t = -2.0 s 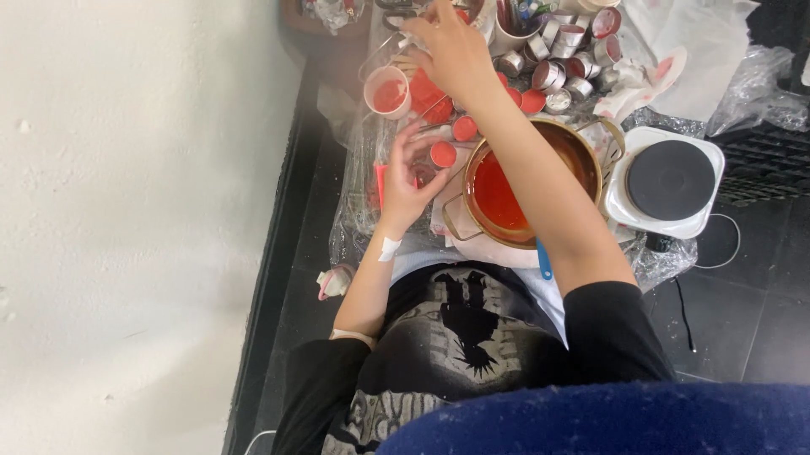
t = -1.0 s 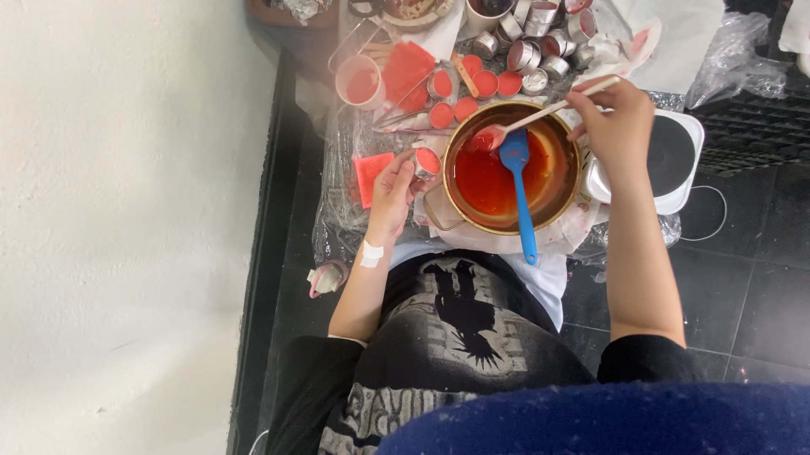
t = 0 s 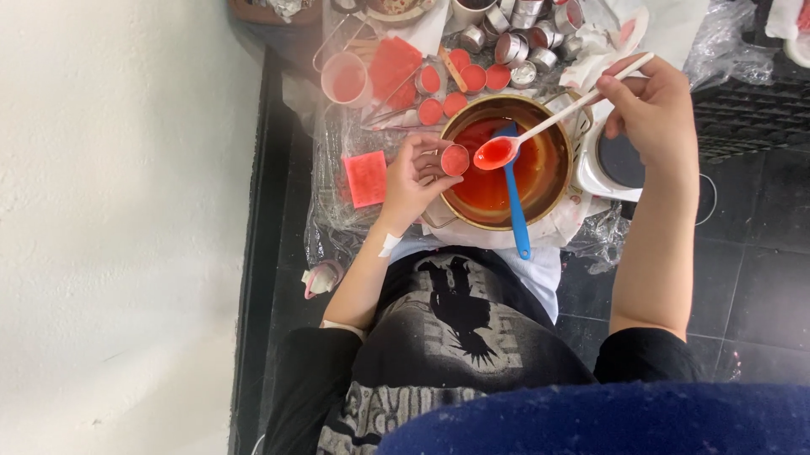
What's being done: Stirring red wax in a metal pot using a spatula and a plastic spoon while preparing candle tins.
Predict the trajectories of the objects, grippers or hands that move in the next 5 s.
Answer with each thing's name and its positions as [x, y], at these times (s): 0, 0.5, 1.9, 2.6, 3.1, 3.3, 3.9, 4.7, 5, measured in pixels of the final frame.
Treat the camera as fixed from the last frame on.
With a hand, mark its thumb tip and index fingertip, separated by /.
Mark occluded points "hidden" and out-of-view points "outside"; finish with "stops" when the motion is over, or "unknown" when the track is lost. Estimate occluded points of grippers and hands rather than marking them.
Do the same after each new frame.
long white plastic spoon: [563, 112] [559, 106] [571, 118] [530, 140] [562, 107] [551, 110] [549, 111] [582, 111] [573, 124]
left hand: [458, 179]/[438, 142] [469, 178]/[445, 141] [457, 175]/[429, 145] [451, 172]/[417, 148] [463, 184]/[431, 155] [463, 185]/[430, 157] [462, 187]/[428, 158] [461, 185]/[428, 156] [457, 179]/[424, 151]
right hand: [603, 80]/[606, 76] [594, 79]/[606, 71] [603, 100]/[616, 93] [560, 112]/[563, 106] [601, 74]/[607, 70] [590, 82]/[597, 76] [577, 87]/[592, 81] [630, 84]/[644, 81] [615, 108]/[619, 109]

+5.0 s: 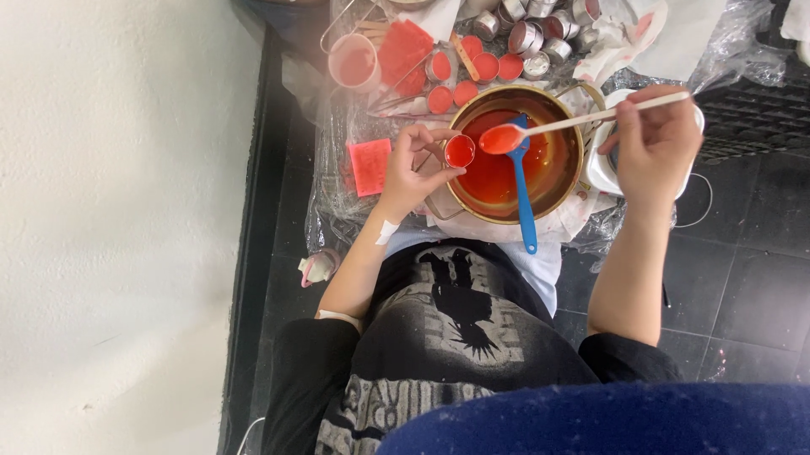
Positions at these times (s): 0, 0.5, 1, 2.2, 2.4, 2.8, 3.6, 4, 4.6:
small tealight tin of red wax: [459, 150] [455, 153] [455, 152] [453, 153] [452, 153] [442, 143] [411, 131] [398, 126] [399, 127]
long white plastic spoon: [583, 119] [525, 148] [544, 141] [571, 127] [540, 140] [523, 136] [510, 141] stops
left hand: [462, 171]/[430, 142] [461, 175]/[428, 144] [461, 176]/[430, 143] [459, 175]/[426, 143] [458, 174]/[427, 143] [449, 164]/[420, 127] [420, 152]/[407, 116] [406, 141]/[390, 114] [405, 147]/[393, 116]
right hand: [627, 103]/[632, 105] [555, 125]/[573, 112] [579, 115]/[595, 108] [615, 101]/[630, 102] [568, 120]/[580, 111] [562, 123]/[608, 79] [523, 138]/[550, 90] [524, 141]/[552, 96] [525, 142]/[547, 103]

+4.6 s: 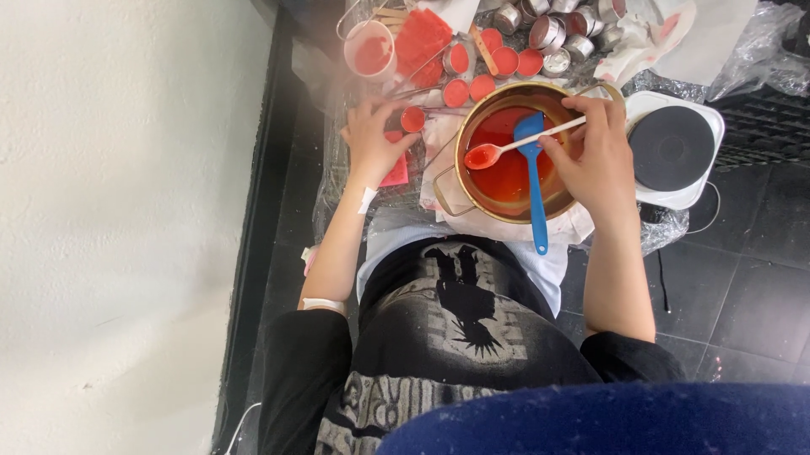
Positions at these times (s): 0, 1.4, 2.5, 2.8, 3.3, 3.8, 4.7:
long white plastic spoon: [525, 140] [525, 143] [500, 99] [469, 88] [463, 90] [465, 91] [491, 111]
left hand: [417, 141]/[408, 108] [409, 145]/[397, 114] [349, 141]/[361, 133] stops
right hand: [542, 142]/[568, 103] [574, 135]/[571, 128] [563, 85]/[549, 85] [525, 80]/[506, 74] [514, 88]/[494, 77] [515, 89]/[496, 80] [550, 111]/[540, 109]

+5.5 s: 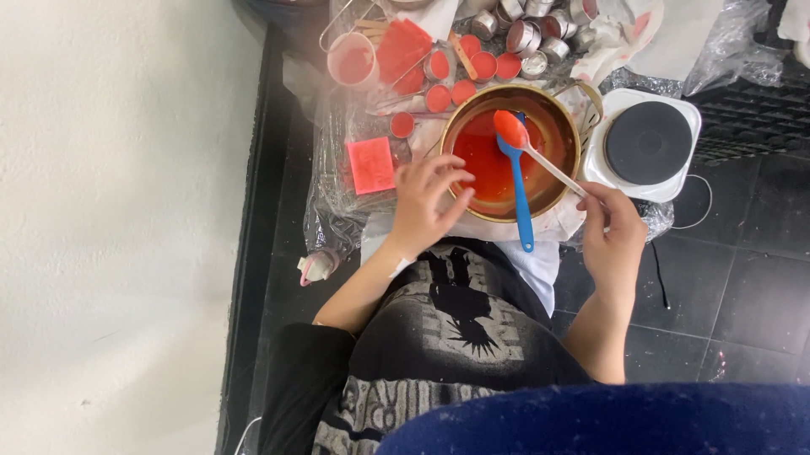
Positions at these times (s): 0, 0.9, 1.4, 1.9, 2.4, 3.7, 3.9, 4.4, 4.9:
long white plastic spoon: [545, 163] [486, 159] [447, 152] [434, 154] [443, 160] [445, 152] [445, 153] [441, 151] [436, 149]
blue silicone spatula: [518, 182] [518, 182] [524, 175] [563, 181] [537, 174] [492, 149] [493, 145] [520, 136] [577, 149]
left hand: [470, 194]/[467, 179] [499, 178]/[479, 182] [437, 176]/[442, 157] [428, 170]/[429, 170] [436, 165]/[427, 167] [437, 151]/[434, 142] [434, 152]/[434, 143] [434, 155]/[424, 149] [436, 160]/[425, 160]
right hand: [591, 197]/[584, 184] [501, 242]/[503, 200] [533, 217]/[529, 197] [585, 188]/[595, 176] [555, 180]/[565, 173] [494, 154]/[504, 143] [494, 148]/[505, 136] [528, 135]/[539, 128] [601, 146]/[611, 147]

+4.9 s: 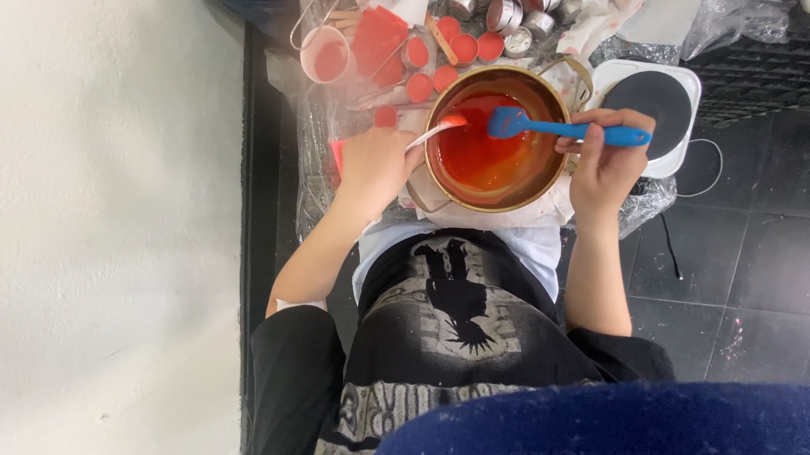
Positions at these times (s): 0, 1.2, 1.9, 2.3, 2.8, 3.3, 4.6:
long white plastic spoon: [420, 139] [425, 153] [430, 152] [433, 152] stops
blue silicone spatula: [568, 129] [573, 159] [503, 136] [483, 147] [522, 126] [508, 127] [528, 107]
left hand: [421, 151]/[410, 151] [417, 164]/[418, 157] [424, 161]/[423, 156] [427, 162]/[421, 159] [420, 164]/[419, 160] [419, 166]/[423, 152] [424, 166]/[425, 161]
right hand: [594, 124]/[604, 124] [591, 153]/[597, 152] [507, 123]/[513, 125] [478, 148]/[485, 144] [531, 111]/[531, 113] [514, 113]/[516, 113] [534, 90]/[537, 90]

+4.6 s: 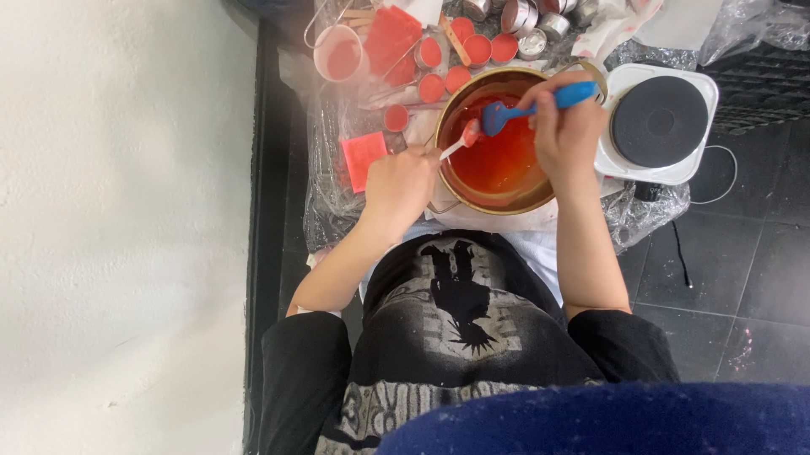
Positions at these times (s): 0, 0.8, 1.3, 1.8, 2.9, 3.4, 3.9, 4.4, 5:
blue silicone spatula: [538, 106] [541, 141] [542, 109] [533, 133] [542, 169] [561, 178] [526, 189] [547, 165] [526, 156]
left hand: [432, 165]/[432, 159] [431, 159]/[427, 160] [432, 163]/[428, 160] [429, 158]/[427, 150] [433, 169]/[432, 153] [429, 168]/[433, 146] [440, 172]/[441, 153] [439, 176]/[442, 157] [413, 166]/[420, 144]
right hand: [544, 88]/[547, 88] [556, 128]/[555, 128] [571, 83]/[564, 89] [543, 138]/[545, 133] [554, 196]/[557, 189] [586, 209]/[587, 194] [540, 227]/[547, 214] [561, 196]/[565, 184] [528, 176]/[531, 180]

